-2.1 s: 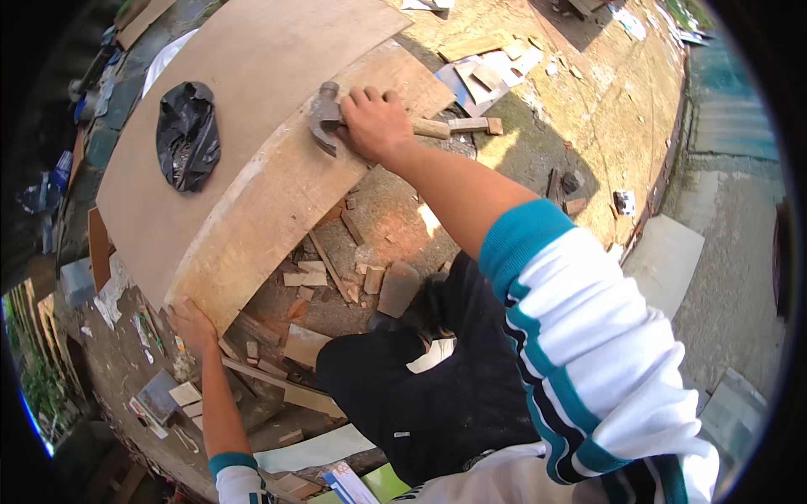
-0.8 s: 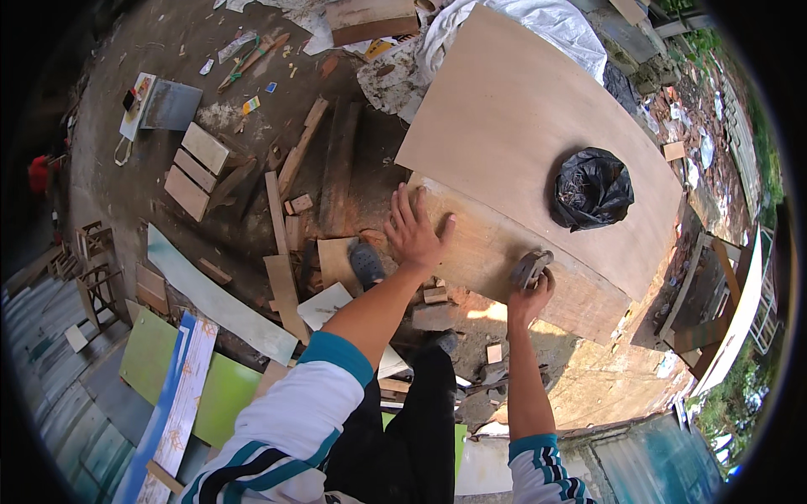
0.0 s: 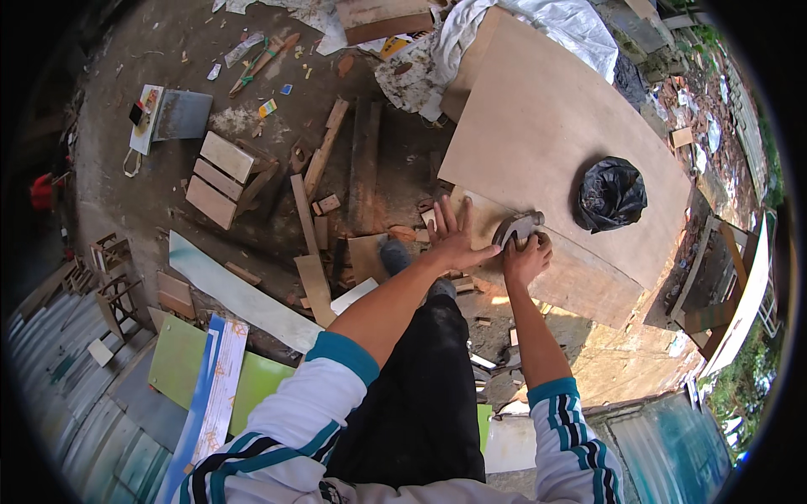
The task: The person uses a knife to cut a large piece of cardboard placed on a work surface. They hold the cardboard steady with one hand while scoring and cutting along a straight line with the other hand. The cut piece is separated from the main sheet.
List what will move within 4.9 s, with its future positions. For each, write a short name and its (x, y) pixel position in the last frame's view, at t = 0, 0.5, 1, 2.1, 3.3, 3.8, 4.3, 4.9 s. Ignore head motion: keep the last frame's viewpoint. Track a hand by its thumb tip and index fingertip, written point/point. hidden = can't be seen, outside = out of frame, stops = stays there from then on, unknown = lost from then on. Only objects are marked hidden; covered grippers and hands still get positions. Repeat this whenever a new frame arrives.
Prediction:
claw hammer with wooden handle: (520, 239) (516, 240) (491, 257) (478, 241) (489, 241) (430, 207) (325, 168) (340, 180)
left hand: (500, 255)/(463, 200) (498, 256)/(458, 203) (474, 260)/(435, 209) (440, 230)/(405, 191) (476, 192)/(493, 200) (466, 187)/(496, 198) (477, 187)/(507, 197) (451, 166)/(499, 191)
right hand: (511, 240)/(529, 236) (506, 243)/(524, 238) (489, 249)/(510, 243) (478, 236)/(499, 232) (500, 230)/(498, 260) (417, 197)/(398, 202) (324, 160)/(323, 153) (300, 134)/(296, 135)

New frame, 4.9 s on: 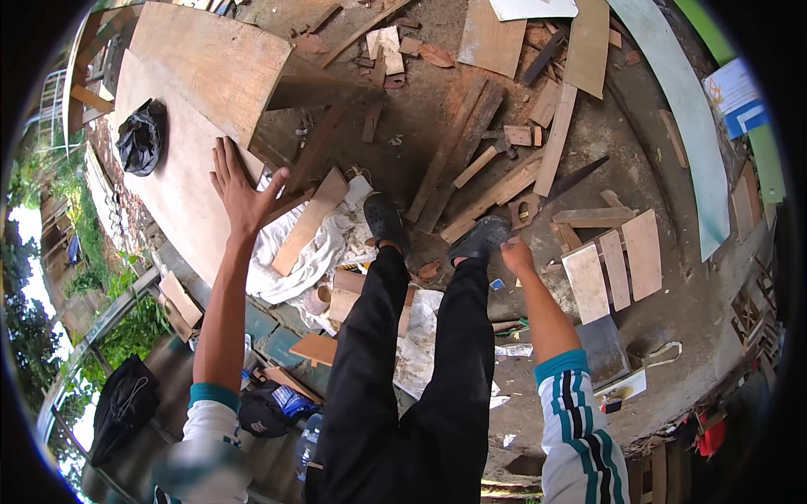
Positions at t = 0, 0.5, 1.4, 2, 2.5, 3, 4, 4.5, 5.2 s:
hand saw with wooden handle: (562, 186) (557, 187) (576, 221) hidden outside outside hidden hidden outside
plywood-topped wooden table: (177, 132) (177, 132) (177, 132) (177, 132) (177, 132) (174, 126) (166, 140) (173, 124) (203, 103)
left hand: (278, 166)/(222, 139) (248, 159)/(220, 144) (298, 179)/(254, 141) (231, 326)/(243, 321) (240, 307)/(261, 302) (196, 243)/(220, 243) (198, 236)/(215, 220) (212, 216)/(229, 196) (173, 240)/(194, 202)
right hand: (500, 241)/(507, 241) (507, 212)/(524, 206) (551, 225)/(564, 232) unknown

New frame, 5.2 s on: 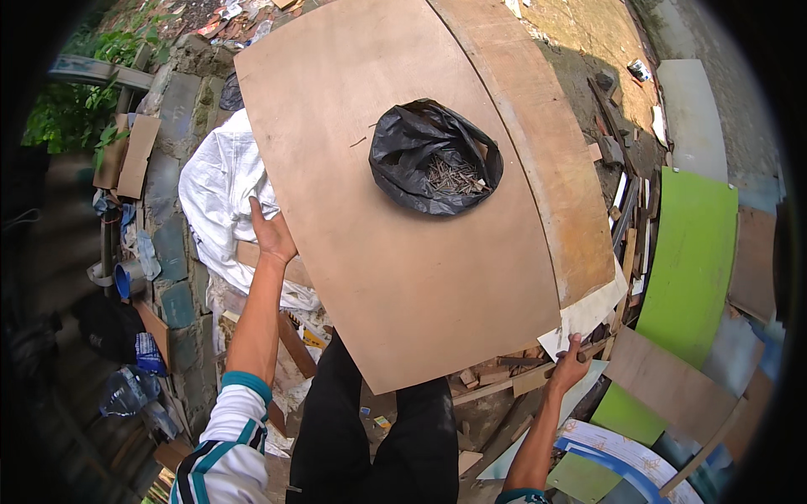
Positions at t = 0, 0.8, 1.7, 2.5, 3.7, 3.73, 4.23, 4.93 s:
hand saw with wooden handle: (576, 354) (591, 300) (595, 253) (602, 245) (604, 247) (604, 246) (600, 248) (624, 236)
plywood-topped wooden table: (435, 176) (401, 190) (451, 165) (496, 166) (495, 150) stops
left hand: (248, 197)/(302, 190) (291, 244)/(317, 228) (297, 231)/(314, 224) (573, 194)/(582, 161) (577, 199)/(575, 164) (577, 200)/(575, 164) (567, 204)/(568, 167) (589, 199)/(579, 167)
right hand: (581, 334)/(580, 336) (576, 287)/(576, 280) (581, 238)/(581, 245) (572, 237)/(574, 253) (571, 241)/(573, 260) (570, 242)/(573, 262) (568, 247)/(570, 265) (618, 274)/(614, 282)

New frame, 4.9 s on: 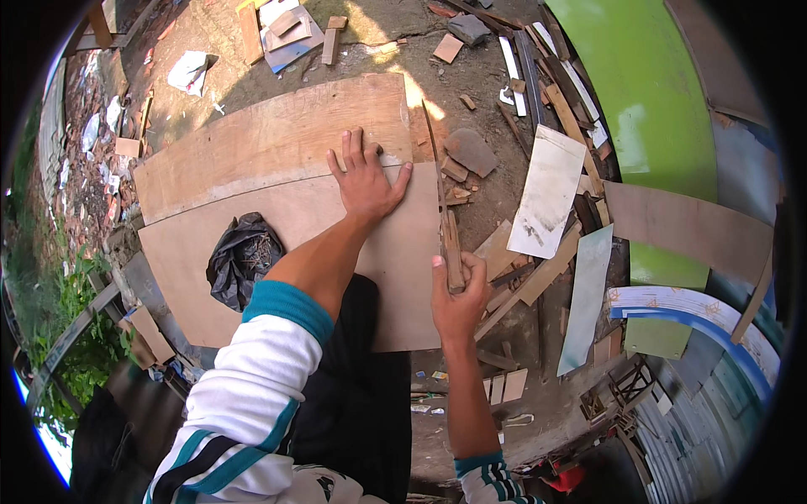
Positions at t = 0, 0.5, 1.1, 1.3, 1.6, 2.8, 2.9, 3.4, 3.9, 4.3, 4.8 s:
hand saw with wooden handle: (441, 202) (425, 229) (429, 227) (426, 225) (433, 216) (427, 276) (429, 280) (429, 282) (429, 284) (426, 283) (428, 277)
right hand: (440, 260)/(454, 257) (417, 290)/(441, 260) (429, 285)/(453, 255) (428, 284)/(453, 253) (432, 283)/(456, 254) (429, 338)/(447, 313) (430, 341)/(447, 317) (433, 341)/(449, 315) (430, 339)/(448, 313) (427, 335)/(445, 308) (432, 327)/(447, 300)

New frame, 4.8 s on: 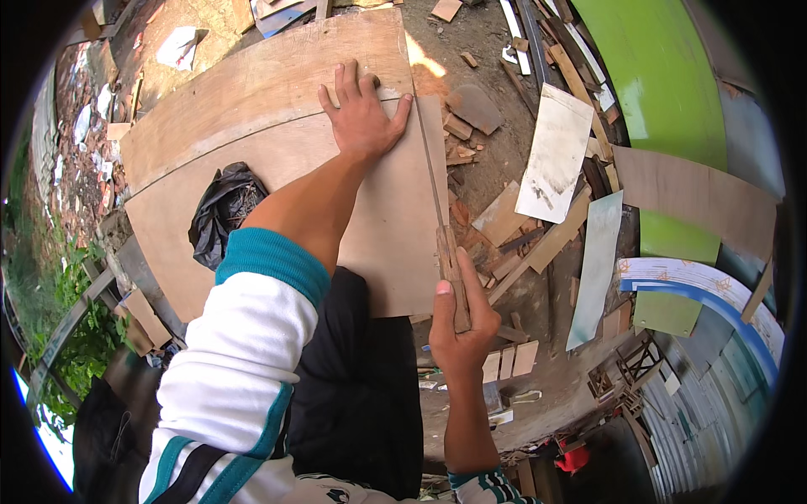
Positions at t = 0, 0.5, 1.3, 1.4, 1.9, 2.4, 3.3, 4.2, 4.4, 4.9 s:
hand saw with wooden handle: (438, 212) (436, 208) (430, 156) (427, 149) (431, 194) (438, 234) (422, 140) (432, 162) (436, 156) (433, 153)
left hand: (409, 98)/(371, 78) (403, 97)/(370, 79) (406, 144)/(366, 95) (405, 144)/(365, 95) unknown
right hand: (444, 272)/(461, 240) (439, 263)/(457, 232) (436, 208)/(451, 179) (432, 195)/(448, 169) (441, 255)/(457, 223) (441, 298)/(458, 262) (427, 190)/(443, 162) (445, 220)/(460, 190) (450, 217)/(463, 189) (453, 208)/(468, 183)

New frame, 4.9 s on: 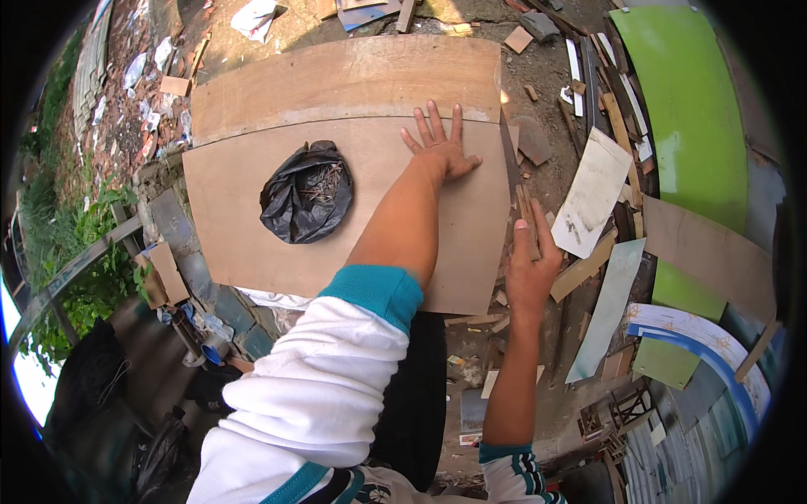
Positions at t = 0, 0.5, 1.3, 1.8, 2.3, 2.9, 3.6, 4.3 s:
hand saw with wooden handle: (514, 176) (514, 163) (507, 203) (512, 201) (508, 210) (516, 163) (505, 182) (501, 259)
right hand: (524, 224)/(535, 206) (508, 199)/(521, 181) (509, 255)/(522, 230) (515, 245)/(526, 222) (507, 255)/(522, 234) (510, 203)/(521, 185) (504, 228)/(518, 208) (497, 298)/(514, 272)

